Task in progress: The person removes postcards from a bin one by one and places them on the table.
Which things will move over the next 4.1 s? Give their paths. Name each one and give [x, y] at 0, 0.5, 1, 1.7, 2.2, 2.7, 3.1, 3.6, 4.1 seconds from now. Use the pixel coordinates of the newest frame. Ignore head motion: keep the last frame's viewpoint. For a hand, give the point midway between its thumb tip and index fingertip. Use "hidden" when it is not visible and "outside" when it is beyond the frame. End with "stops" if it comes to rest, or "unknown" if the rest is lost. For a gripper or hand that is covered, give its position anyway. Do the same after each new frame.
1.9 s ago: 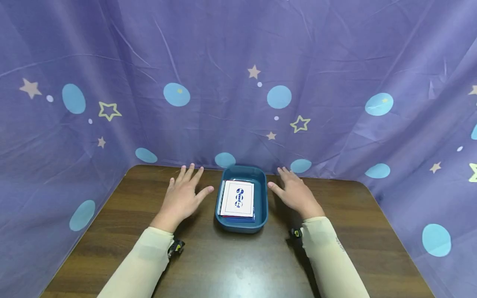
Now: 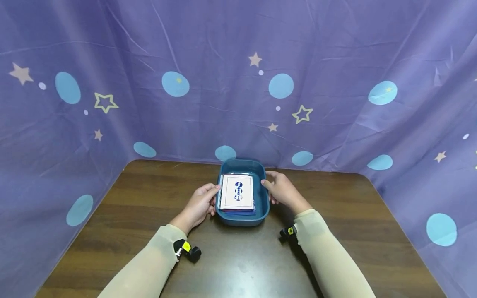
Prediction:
white postcard with blue emblem and border: [237, 192] [237, 192] [237, 192] [237, 192] [238, 192] [240, 185] [251, 179] [281, 175] [284, 188]
right hand: [257, 176] [260, 174] [243, 174] [237, 187] [238, 183] [241, 171] [254, 169] [284, 169] [287, 182]

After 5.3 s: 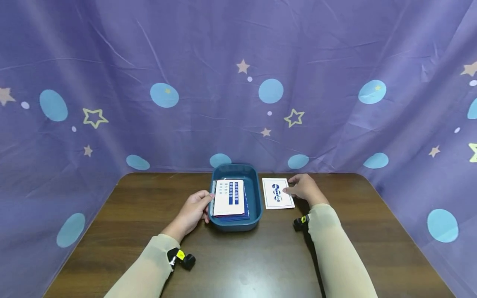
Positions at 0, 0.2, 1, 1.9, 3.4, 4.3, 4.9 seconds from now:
white postcard with blue emblem and border: [277, 193] [277, 194] [265, 196] stops
white postcard with blue text bars: [230, 197] [230, 197] [230, 197] [230, 197] [237, 187] [278, 184] [280, 193]
right hand: [282, 187] [281, 187] [272, 178] [228, 191] [244, 182] [283, 181] [283, 189]

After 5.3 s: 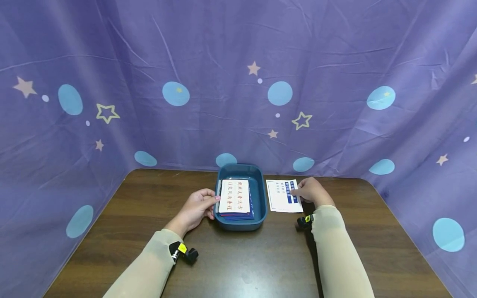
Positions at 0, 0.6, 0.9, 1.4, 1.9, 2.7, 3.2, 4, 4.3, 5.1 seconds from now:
white postcard with red calligraphy: [235, 196] [235, 196] [235, 196] [235, 196] [235, 196] [232, 195] [237, 188] [275, 179] [286, 183] [290, 195]
right hand: [289, 194] [292, 191] [286, 184] [263, 177] [233, 185] [234, 187] [235, 173] [278, 174] [289, 179] [295, 194]

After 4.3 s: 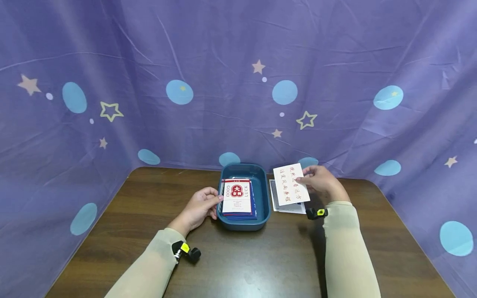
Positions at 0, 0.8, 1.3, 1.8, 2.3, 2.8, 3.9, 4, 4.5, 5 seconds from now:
white postcard with red calligraphy: [291, 184] [295, 196] [289, 199] stops
white and red Good Luck postcard: [237, 195] [237, 195] [237, 195] [237, 195] [237, 195] [236, 196] [252, 178] [258, 177] [289, 176] [298, 192]
right hand: [293, 179] [298, 195] [296, 184] [267, 174] [237, 178] [236, 188] [253, 170] [259, 170] [290, 173] [299, 190]

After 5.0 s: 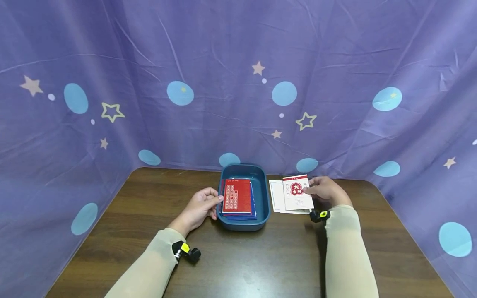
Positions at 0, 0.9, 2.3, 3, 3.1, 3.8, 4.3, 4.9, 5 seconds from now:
red postcard with small boxed text: [237, 196] [237, 196] [237, 196] [236, 196] [237, 196] [242, 189] [256, 182] [285, 179] [289, 181]
right hand: [299, 191] [300, 184] [245, 178] [236, 191] [236, 191] [238, 175] [256, 172] [285, 174] [290, 176]

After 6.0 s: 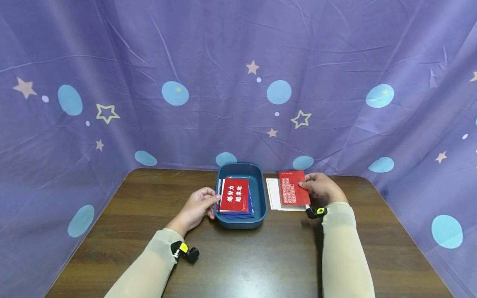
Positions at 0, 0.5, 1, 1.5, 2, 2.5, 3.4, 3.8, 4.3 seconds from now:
red postcard with large white characters: [235, 195] [235, 195] [235, 195] [235, 195] [235, 195] [235, 195] [239, 189] [247, 177] [268, 176]
right hand: [295, 185] [297, 191] [297, 192] [275, 175] [244, 179] [233, 182] [237, 176] [247, 173] [270, 173]

